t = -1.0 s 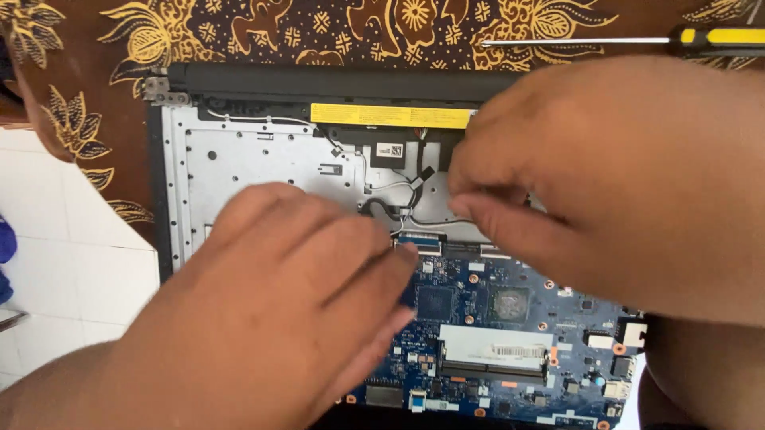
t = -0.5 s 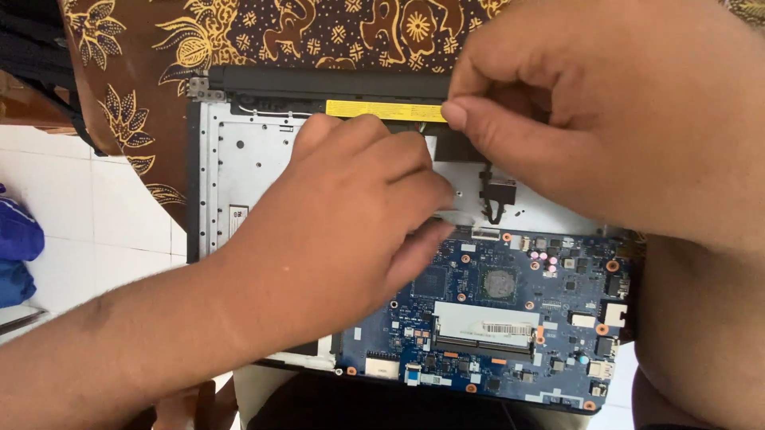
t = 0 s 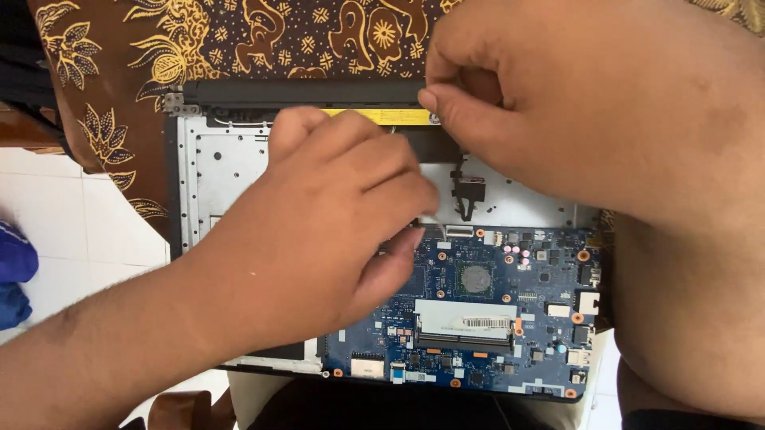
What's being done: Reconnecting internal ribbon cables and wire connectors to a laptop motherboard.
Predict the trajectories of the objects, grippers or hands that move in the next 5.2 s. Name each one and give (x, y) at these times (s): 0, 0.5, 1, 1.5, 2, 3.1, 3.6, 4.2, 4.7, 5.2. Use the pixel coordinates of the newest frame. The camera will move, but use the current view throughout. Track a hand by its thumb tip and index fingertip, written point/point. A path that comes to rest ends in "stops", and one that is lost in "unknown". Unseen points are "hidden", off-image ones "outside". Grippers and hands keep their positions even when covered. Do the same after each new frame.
black display cable with flat connector: (470, 191) (470, 191) (470, 191) (469, 187) (479, 184) (469, 190) (456, 200) stops
thin black and white antenna wires: (433, 220) (420, 200) (420, 200) (420, 200) (420, 200) (420, 200) (420, 200) (420, 200) hidden hidden
left hand: (415, 230)/(416, 221) (416, 199)/(419, 152) (388, 122)/(386, 83) (384, 119)/(378, 81) (382, 117)/(379, 76) (385, 117)/(385, 69) (387, 121)/(382, 74) (384, 135)/(384, 80) (427, 238)/(415, 227) (440, 225)/(426, 215)
right hand: (453, 88)/(481, 123) (469, 61)/(513, 98) (495, 155)/(531, 169) (473, 213)/(485, 225) (488, 211)/(494, 225) (484, 188)/(472, 185) (472, 203)/(476, 183) (509, 197)/(465, 207) (485, 215)/(463, 210) (491, 208)/(472, 203)

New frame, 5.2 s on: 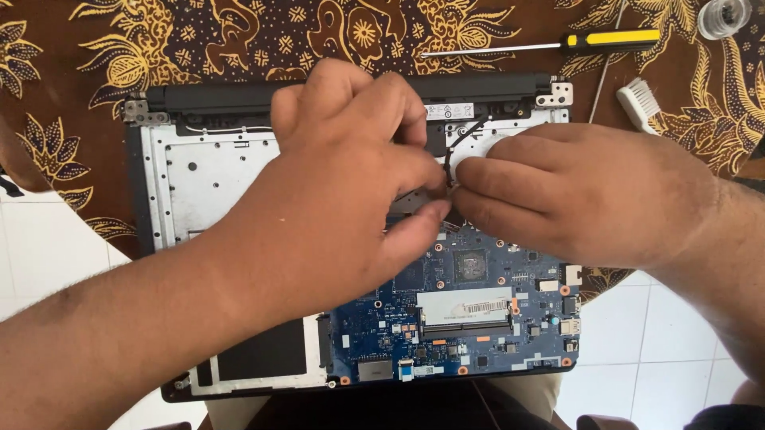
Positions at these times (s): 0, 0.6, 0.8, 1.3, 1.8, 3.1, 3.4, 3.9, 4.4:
black display cable with flat connector: (452, 186) (451, 193) (460, 204) (461, 206) (456, 205) (462, 187) (464, 189) (461, 203) (458, 197)
left hand: (446, 214)/(430, 206) (458, 220)/(437, 216) (454, 217)/(438, 223) (455, 212)/(438, 219) (446, 200)/(437, 219) (410, 194)/(401, 242) (394, 194)/(409, 242) (437, 199)/(434, 210) (452, 205)/(428, 216)
right hand: (486, 196)/(468, 192) (486, 203)/(462, 190) (492, 187)/(471, 175) (487, 187)/(475, 178) (490, 187)/(475, 177) (482, 186)/(485, 206) (478, 186)/(486, 208) (482, 201)/(490, 220) (477, 203)/(486, 217)

